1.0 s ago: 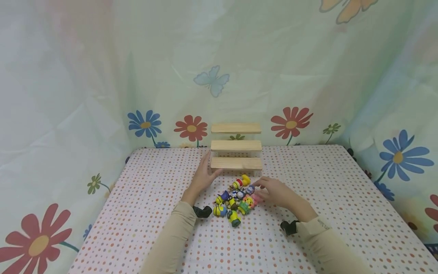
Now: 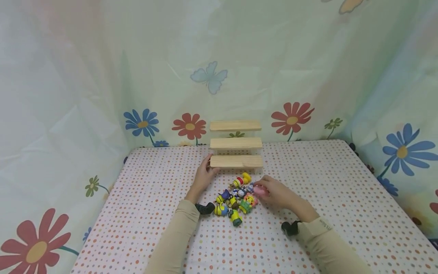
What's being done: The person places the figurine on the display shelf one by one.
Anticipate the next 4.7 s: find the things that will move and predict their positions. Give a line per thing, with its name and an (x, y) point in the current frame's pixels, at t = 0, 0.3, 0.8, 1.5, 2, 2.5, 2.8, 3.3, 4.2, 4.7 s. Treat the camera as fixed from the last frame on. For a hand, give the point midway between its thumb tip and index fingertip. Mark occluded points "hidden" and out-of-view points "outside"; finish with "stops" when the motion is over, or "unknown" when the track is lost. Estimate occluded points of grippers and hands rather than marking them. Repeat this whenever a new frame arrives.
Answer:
pink pig figurine: (259, 191) (263, 184) (266, 175) (261, 139) (255, 140) stops
small lavender-blue figurine: (250, 187) (250, 187) (250, 187) (250, 187) (250, 187) (250, 187) (250, 187) (251, 187) (258, 155) (259, 155)
right hand: (267, 191) (268, 184) (273, 175) (267, 138) (264, 141) (266, 146) (259, 180) (258, 186) (267, 155) (267, 155)

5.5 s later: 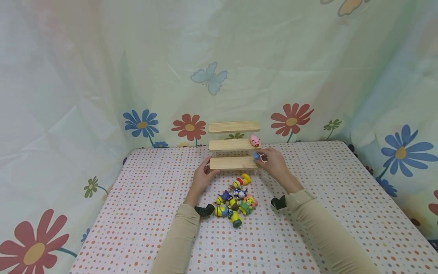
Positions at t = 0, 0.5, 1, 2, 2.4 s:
yellow duck figurine: (246, 179) (246, 179) (246, 178) (251, 133) (252, 123)
right hand: (266, 157) (254, 179) (258, 180) (261, 136) (262, 121)

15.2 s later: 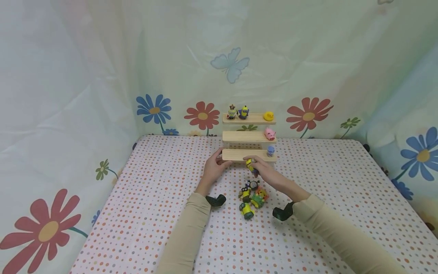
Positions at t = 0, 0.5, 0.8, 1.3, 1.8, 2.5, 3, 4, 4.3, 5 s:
minion figurine in blue overalls: (252, 166) (241, 139) (235, 131) (232, 131) (232, 131) (241, 132) (241, 132) (232, 134) stops
right hand: (256, 161) (249, 138) (244, 128) (241, 129) (240, 129) (255, 135) (251, 130) (241, 132) stops

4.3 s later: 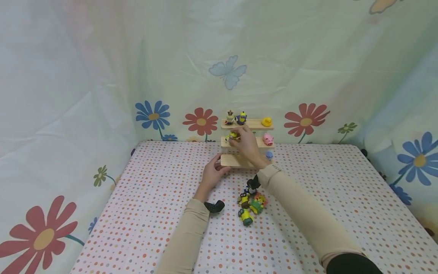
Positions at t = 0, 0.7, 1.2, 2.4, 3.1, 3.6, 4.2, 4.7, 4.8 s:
black and white Kuromi figurine: (250, 190) (250, 190) (250, 190) (250, 182) (250, 136) (246, 136) stops
right hand: (240, 136) (238, 134) (245, 135) (259, 183) (260, 135) (254, 134) stops

